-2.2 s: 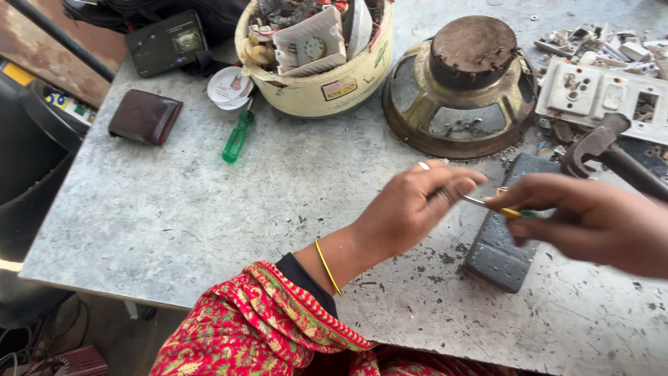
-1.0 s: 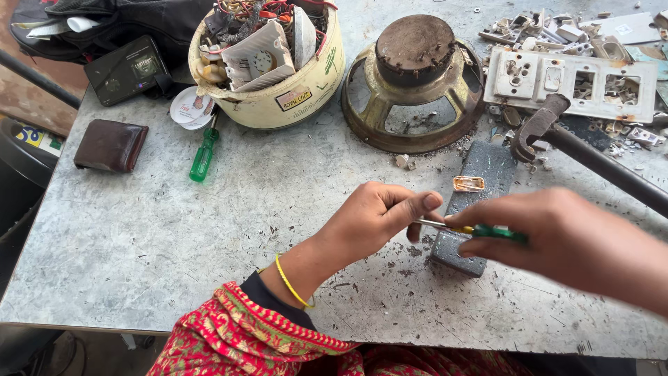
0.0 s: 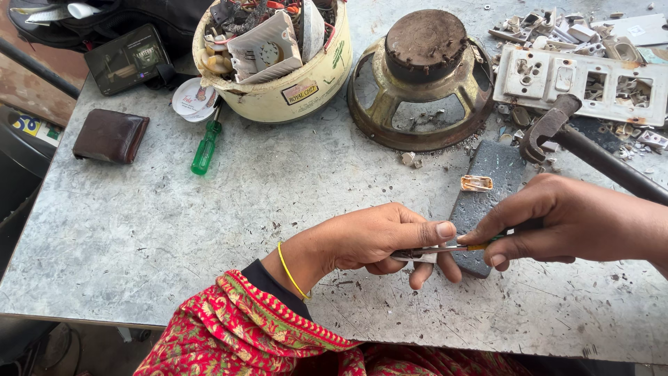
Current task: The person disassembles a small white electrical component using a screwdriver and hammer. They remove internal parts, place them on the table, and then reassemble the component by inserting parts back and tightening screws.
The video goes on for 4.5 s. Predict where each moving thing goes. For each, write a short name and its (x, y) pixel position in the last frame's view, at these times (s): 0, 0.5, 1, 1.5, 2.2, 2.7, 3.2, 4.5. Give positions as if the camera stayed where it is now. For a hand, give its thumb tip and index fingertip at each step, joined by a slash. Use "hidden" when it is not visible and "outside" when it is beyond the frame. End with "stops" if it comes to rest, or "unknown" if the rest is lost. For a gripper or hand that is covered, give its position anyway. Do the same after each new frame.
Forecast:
green screwdriver with yellow collar: (475, 247) (455, 224) (514, 228) (474, 209) (483, 228) (476, 210) (536, 203) (549, 237)
small white switch housing: (415, 255) (419, 220) (429, 204) (426, 192) (418, 229) (415, 204) (428, 187) (451, 182)
left hand: (452, 225)/(452, 277) (437, 193)/(455, 227) (428, 186)/(455, 191) (422, 167)/(455, 187) (435, 195)/(458, 225) (413, 172)/(456, 172) (431, 207)/(441, 161) (434, 190)/(451, 180)
right hand: (496, 258)/(468, 243) (499, 255)/(467, 225) (513, 266)/(468, 222) (508, 263)/(472, 212) (489, 257)/(458, 225) (517, 249)/(481, 210) (532, 233)/(494, 194) (581, 182)/(611, 151)

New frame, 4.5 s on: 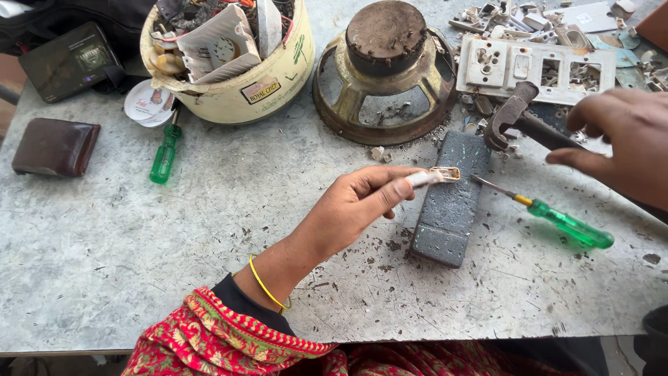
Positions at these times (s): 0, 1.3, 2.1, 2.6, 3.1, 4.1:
small white switch housing: (421, 180) (410, 199) (415, 185) (421, 180) (423, 173) (416, 182)
claw hammer: (553, 139) (503, 197) (537, 137) (535, 135) (559, 148) (559, 148)
left hand: (405, 189)/(421, 177) (404, 219)/(409, 187) (400, 187)/(411, 177) (408, 199)/(418, 177) (416, 193)/(417, 172) (424, 201)/(421, 153)
right hand: (544, 172)/(569, 141) (500, 213)/(476, 186) (541, 153)/(533, 111) (536, 152)/(533, 111) (480, 206)/(484, 173) (447, 212)/(431, 179)

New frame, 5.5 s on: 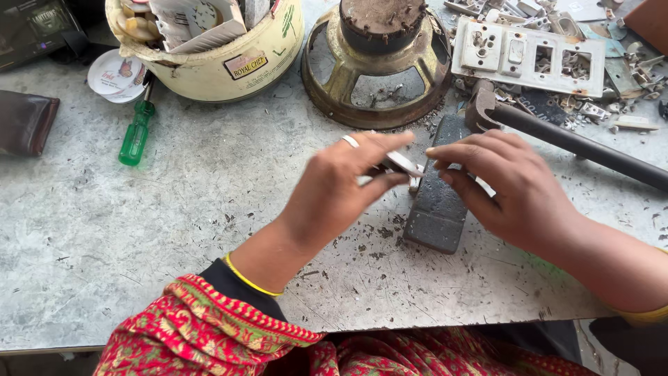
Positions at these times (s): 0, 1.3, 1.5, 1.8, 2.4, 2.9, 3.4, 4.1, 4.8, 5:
green screwdriver with yellow collar: hidden (439, 171) (445, 174) (478, 180) (470, 170) (471, 170) (466, 182) (467, 204) (454, 179) (439, 183)
small white switch housing: (402, 165) (407, 163) (396, 153) (391, 149) (390, 146) (394, 148) (403, 171) (449, 187) (384, 162) (391, 172)
left hand: (405, 183)/(410, 135) (396, 168)/(407, 147) (386, 158)/(397, 142) (380, 152)/(392, 138) (382, 155)/(390, 134) (390, 162)/(397, 136) (395, 174)/(406, 159) (422, 183)/(441, 170) (379, 159)/(384, 149) (389, 169)/(392, 160)
right hand: (447, 180)/(436, 159) (461, 200)/(445, 163) (459, 197)/(452, 158) (494, 203)/(478, 169) (480, 194)/(463, 159) (484, 187)/(446, 157) (479, 194)/(460, 177) (457, 216)/(440, 192) (466, 202)/(445, 173) (460, 212)/(437, 179)

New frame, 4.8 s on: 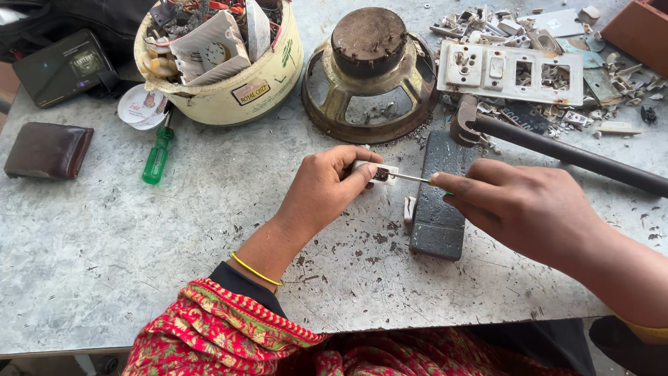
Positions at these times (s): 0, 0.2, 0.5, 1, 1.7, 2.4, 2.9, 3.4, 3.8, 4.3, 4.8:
green screwdriver with yellow collar: (438, 185) (426, 189) (452, 194) (450, 192) (448, 187) (483, 190) (492, 164) (483, 165) stops
small white switch housing: (377, 172) (382, 181) (391, 193) (392, 192) (389, 171) (375, 137) (382, 150) (400, 177) (413, 179) stops
left hand: (372, 170)/(377, 161) (381, 178)/(384, 170) (389, 186)/(397, 178) (388, 185)/(399, 182) (386, 170)/(390, 161) (375, 150)/(384, 135) (376, 164)/(383, 143) (388, 175)/(402, 162) (406, 185)/(417, 165) (405, 180)/(416, 172) (408, 182)/(415, 171)
right hand: (453, 206)/(432, 180) (449, 216)/(427, 187) (452, 213)/(434, 192) (458, 194)/(446, 190) (460, 202)/(421, 179) (470, 208)/(449, 185) (495, 179)/(496, 155) (436, 205)/(426, 184) (427, 197)/(431, 183) (430, 205)/(430, 194) (436, 198)/(439, 177)

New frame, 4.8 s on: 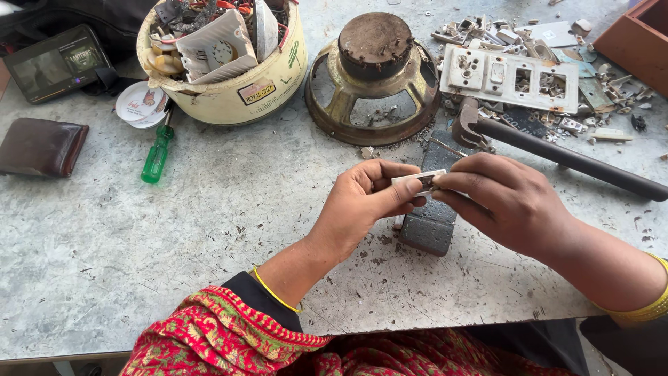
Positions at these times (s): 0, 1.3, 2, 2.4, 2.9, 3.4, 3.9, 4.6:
small white switch housing: (420, 183) (415, 178) (395, 191) (391, 192) (396, 189) (416, 191) stops
tiny metal terminal with screw: (435, 182) (449, 178) (437, 183) (428, 185) (433, 184) (385, 38) (383, 32) (364, 33)
left hand: (412, 184)/(418, 173) (416, 180)/(426, 162) (429, 199)/(427, 180) (419, 188)/(416, 183) (426, 190)/(423, 179) (380, 43)/(376, 38) (378, 33)/(376, 30) (360, 35)/(359, 27)
right hand: (439, 200)/(443, 179) (444, 188)/(452, 176) (446, 196)/(444, 175) (438, 198)/(440, 180) (436, 201)/(441, 178) (462, 179)/(464, 157) (462, 179)/(459, 154) (470, 174)/(466, 150)

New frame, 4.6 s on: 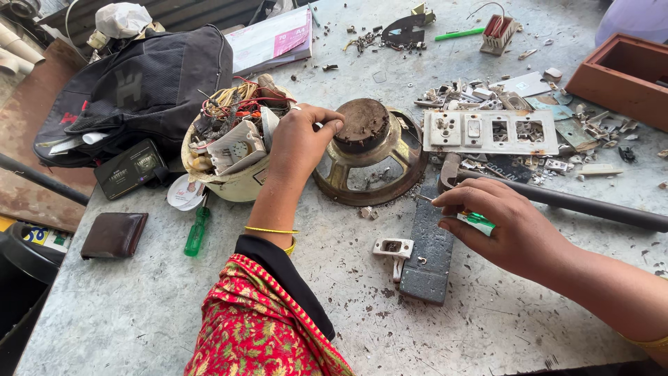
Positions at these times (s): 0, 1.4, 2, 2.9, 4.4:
tiny metal terminal with screw: (343, 121) (330, 115) (433, 221) (433, 230) (443, 239)
left hand: (340, 124)/(340, 118) (328, 115)/(324, 118) (421, 224)/(433, 216) (428, 235)/(430, 229) (436, 241)/(428, 240)
right hand: (444, 227)/(438, 206) (447, 227)/(442, 206) (445, 235)/(445, 216) (441, 241)/(442, 229) (453, 247)/(454, 230)

